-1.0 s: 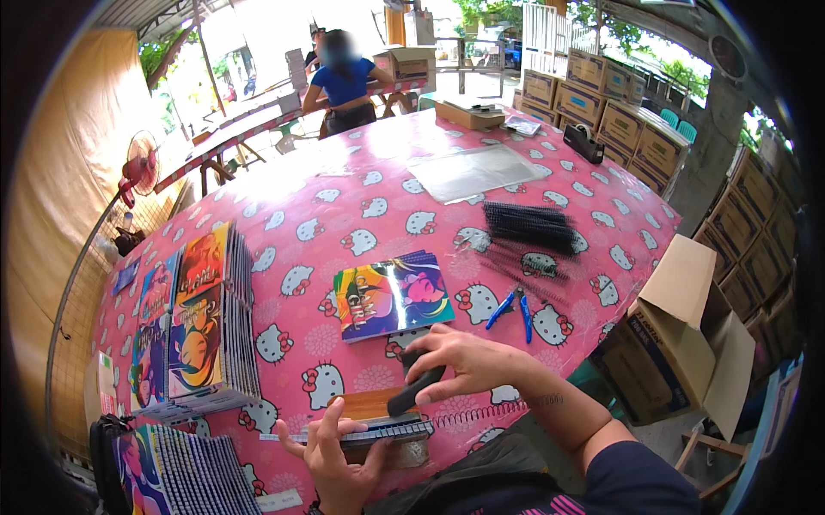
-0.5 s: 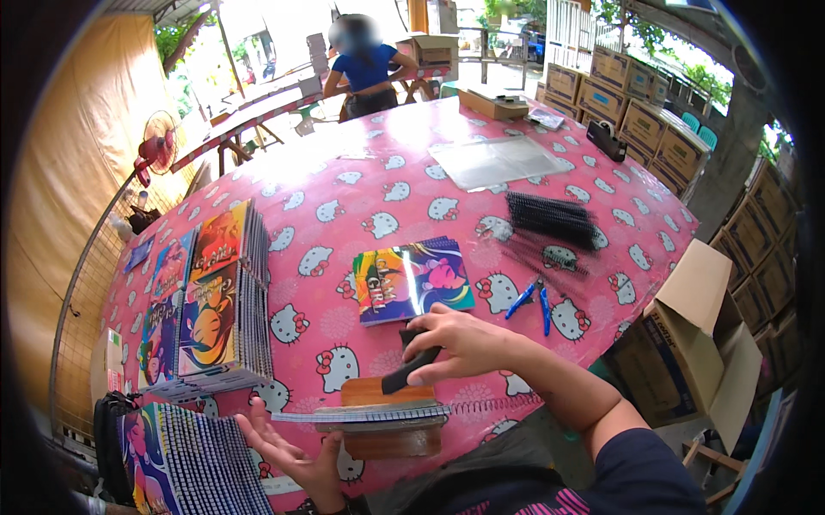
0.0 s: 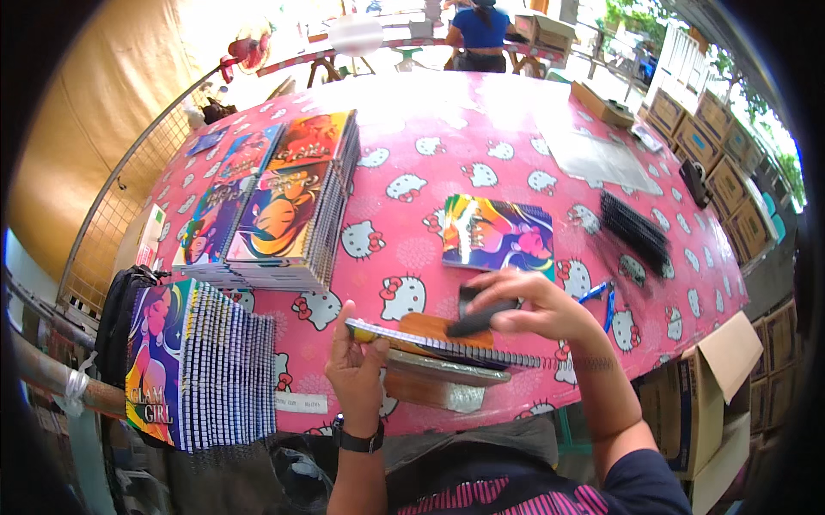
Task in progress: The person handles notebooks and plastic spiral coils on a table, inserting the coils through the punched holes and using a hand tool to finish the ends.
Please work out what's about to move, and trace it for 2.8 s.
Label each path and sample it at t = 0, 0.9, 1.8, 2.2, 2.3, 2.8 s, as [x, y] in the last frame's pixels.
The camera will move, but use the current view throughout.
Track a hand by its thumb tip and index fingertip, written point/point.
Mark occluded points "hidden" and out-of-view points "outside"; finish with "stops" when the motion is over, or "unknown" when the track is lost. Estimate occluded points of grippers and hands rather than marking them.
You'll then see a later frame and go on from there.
colorful Glam Girl notebook: [436, 346] [444, 343] [456, 352] [442, 352] [429, 351] [79, 356]
black hand tool: [480, 318] [422, 312] hidden hidden hidden hidden
black plastic spiral coil: [503, 357] [447, 352] [499, 370] [480, 365] [466, 367] [161, 459]
left hand: [385, 339]/[348, 303] [367, 334]/[353, 309] [491, 370]/[490, 358] [485, 365]/[484, 360] [481, 366]/[476, 359] [154, 442]/[129, 417]
right hand: [497, 339]/[474, 318] [448, 327]/[419, 309] [493, 384]/[498, 337] [494, 371]/[489, 323] [491, 368]/[485, 326] [92, 111]/[116, 59]

